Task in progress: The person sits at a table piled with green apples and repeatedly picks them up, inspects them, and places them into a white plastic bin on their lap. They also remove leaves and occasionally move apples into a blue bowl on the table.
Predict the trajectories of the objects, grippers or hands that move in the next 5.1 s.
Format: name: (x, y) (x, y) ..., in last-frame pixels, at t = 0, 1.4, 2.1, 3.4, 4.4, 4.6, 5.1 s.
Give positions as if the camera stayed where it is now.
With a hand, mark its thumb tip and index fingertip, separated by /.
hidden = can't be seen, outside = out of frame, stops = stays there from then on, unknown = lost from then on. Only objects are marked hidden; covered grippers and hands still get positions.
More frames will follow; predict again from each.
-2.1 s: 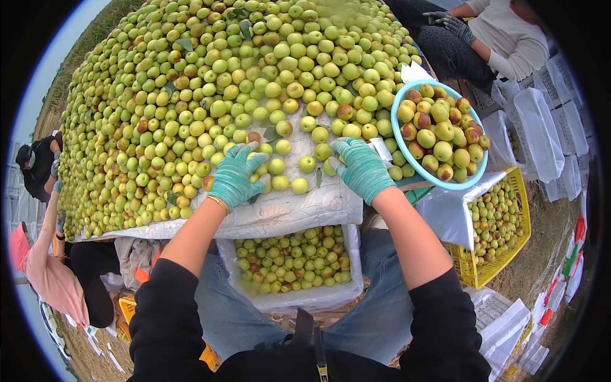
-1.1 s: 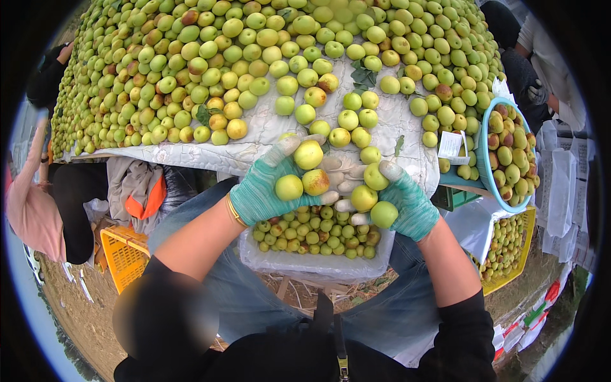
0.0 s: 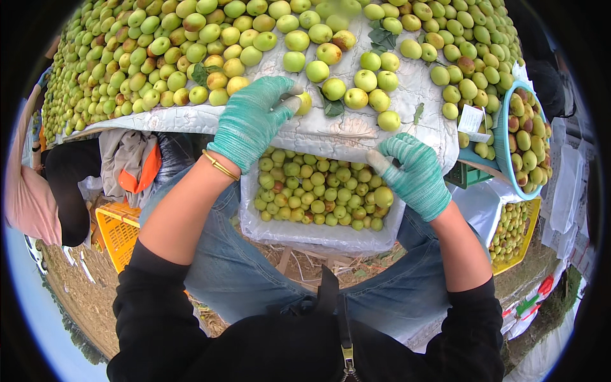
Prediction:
double handful of green apples: (368, 88) (348, 153) (332, 181) hidden hidden hidden hidden
few green and reddish apples: hidden hidden (339, 46) (347, 62) hidden hidden hidden
left hand: (298, 104)/(297, 93) (319, 97)/(343, 125) (327, 195)/(324, 180) (331, 86)/(337, 54) (271, 45)/(254, 19) outside (419, 20)/outside
right hand: (372, 165)/(380, 159) (386, 122)/(345, 137) (353, 184)/(344, 177) (360, 76)/(350, 49) (366, 153)/(357, 149) (381, 161)/(372, 155) (398, 157)/(391, 151)

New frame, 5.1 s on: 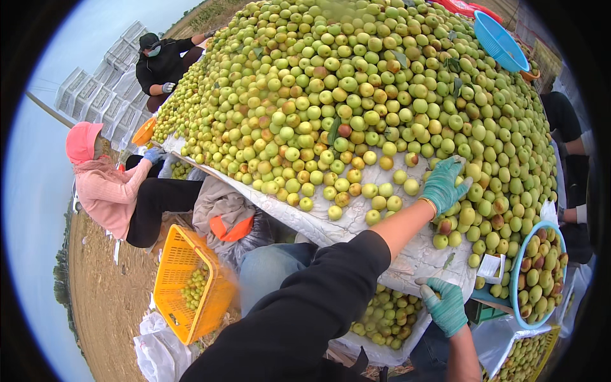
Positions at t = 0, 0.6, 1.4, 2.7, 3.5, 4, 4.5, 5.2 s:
green apple: hidden hidden hidden (379, 309) (185, 233) hidden hidden hidden
yellow-green apple: hidden hidden hidden (396, 284) (389, 309) (399, 304) hidden hidden
handful of yellowish apples: hidden hidden hidden hidden hidden hidden (392, 250) (396, 280)
left hand: (468, 180)/(460, 157) (365, 218)/(366, 209) (248, 271)/(245, 259) (378, 316)/(400, 307) (196, 231)/(184, 222) (248, 236)/(251, 223) (369, 227)/(373, 207) (388, 236)/(399, 211)
right hand: (423, 290)/(421, 285) (417, 286)/(413, 282) (406, 286)/(404, 281) (390, 299)/(395, 271) (373, 324)/(381, 294) (390, 291)/(388, 282) (392, 254)/(394, 235) (412, 195)/(414, 183)

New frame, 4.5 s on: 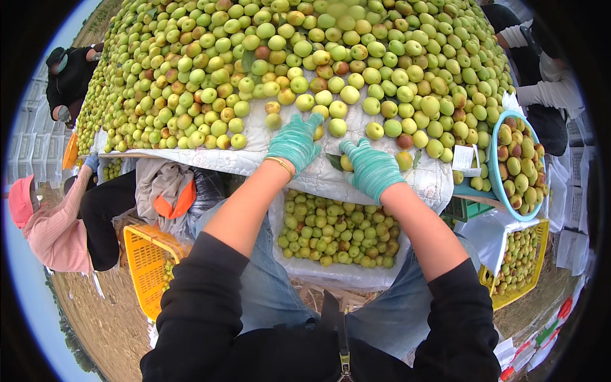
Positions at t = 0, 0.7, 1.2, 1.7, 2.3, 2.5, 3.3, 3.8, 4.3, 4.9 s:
white paper label: (465, 159) (465, 159) (465, 159) (465, 159) (465, 159) (465, 159) (484, 115) (505, 100) stops
handful of yellowish apples: (349, 162) (365, 193) (377, 218) (384, 221) (400, 205) (411, 201) (476, 185) (454, 192) hidden hidden
left hand: (316, 146)/(314, 123) (340, 149)/(344, 120) (312, 151)/(313, 145) (293, 117)/(288, 99) (388, 211)/(398, 171) (368, 152)/(370, 130) (487, 125)/(484, 117) (496, 94)/(491, 79) (448, 126)/(461, 112) (375, 119)/(382, 99)
right hand: (352, 167)/(347, 146) (355, 99)/(353, 87) (389, 175)/(361, 196) (402, 172)/(364, 189) (423, 177)/(380, 175) (424, 177)/(398, 174) (468, 181)/(479, 176) (447, 193)/(458, 183) (449, 163)/(463, 147) (429, 160)/(423, 148)

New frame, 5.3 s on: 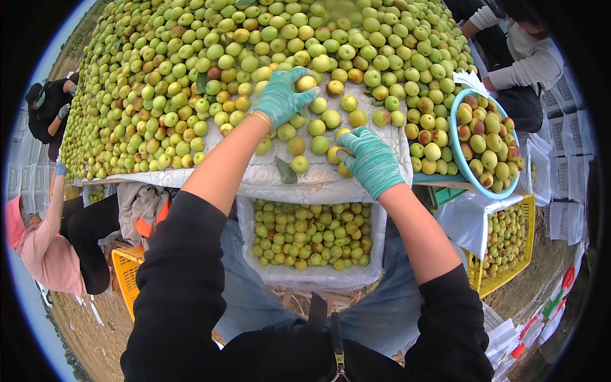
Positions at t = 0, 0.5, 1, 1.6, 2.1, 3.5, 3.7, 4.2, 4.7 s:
handful of yellow-green apples: (304, 85) (269, 206) (259, 213) hidden hidden hidden hidden hidden hidden
handful of green apples: (341, 159) (349, 151) (346, 221) hidden hidden hidden hidden hidden hidden
green apple: hidden hidden hidden hidden hidden hidden hidden (334, 132) (510, 252)
left hand: (318, 96)/(312, 80) (253, 179)/(288, 187) (266, 212)/(262, 205) (245, 230)/(246, 223) (190, 181)/(184, 166) (297, 247)/(302, 224) (294, 165)/(294, 148) (296, 121)/(283, 94) (291, 135)/(286, 109)
right hand: (347, 155)/(348, 138) (343, 149)/(349, 125) (340, 231)/(337, 216) (336, 238)/(339, 223) (318, 169)/(317, 157) (325, 230)/(326, 211) (314, 156)/(316, 148) (333, 116)/(341, 117) (520, 251)/(514, 243)

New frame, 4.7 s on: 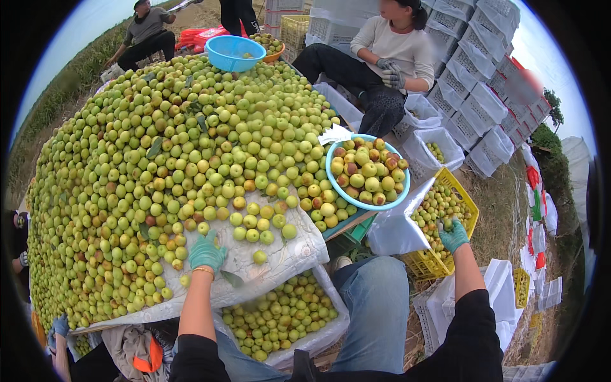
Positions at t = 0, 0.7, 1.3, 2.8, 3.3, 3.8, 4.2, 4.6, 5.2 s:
handful of yellowish apples: hidden hidden hidden (280, 236) (300, 216) (290, 209) (276, 214) (282, 319) (280, 325)
handful of green apples: hidden hidden hidden hidden (245, 220) (261, 214) (241, 235) (241, 326) hidden
left hand: (224, 250)/(212, 232) (289, 305)/(277, 293) (202, 185)/(199, 172) (222, 186)/(213, 169) (245, 236)/(248, 215) (259, 235)/(263, 217) (248, 255)/(241, 233) (250, 334)/(241, 320) (202, 330)/(190, 318)
right hand: (453, 216)/(445, 215) (268, 286)/(262, 274) (257, 264)/(252, 256) (290, 206)/(267, 216) (310, 188)/(294, 201) (280, 211)/(282, 201) (275, 216)/(269, 201) (273, 301)/(268, 312) (275, 322)/(272, 315)

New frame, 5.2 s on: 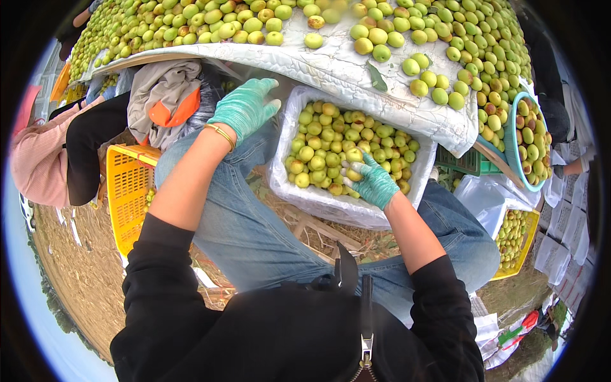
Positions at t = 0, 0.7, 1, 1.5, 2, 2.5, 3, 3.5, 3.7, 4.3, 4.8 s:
pale green apple: hidden hidden hidden hidden hidden hidden (348, 149) (381, 148) (496, 119) hidden hidden
left hand: (278, 104)/(273, 83) (302, 40)/(295, 27) (319, 35)/(314, 29) (336, 44)/(329, 32) (346, 52)/(335, 40) (348, 56)/(335, 48) (355, 58)/(340, 44) (333, 50)/(334, 33) (353, 54)/(353, 38) (411, 98)/(422, 66) (419, 101)/(425, 62)
right hand: (355, 161)/(352, 152) (357, 125)/(356, 116) (338, 136)/(339, 134) (300, 169)/(301, 166) (319, 154)/(318, 141) (330, 172)/(329, 163) (328, 158)/(329, 150) (375, 142)/(375, 139) (484, 111)/(490, 105) (441, 107)/(456, 82) (423, 105)/(436, 77)

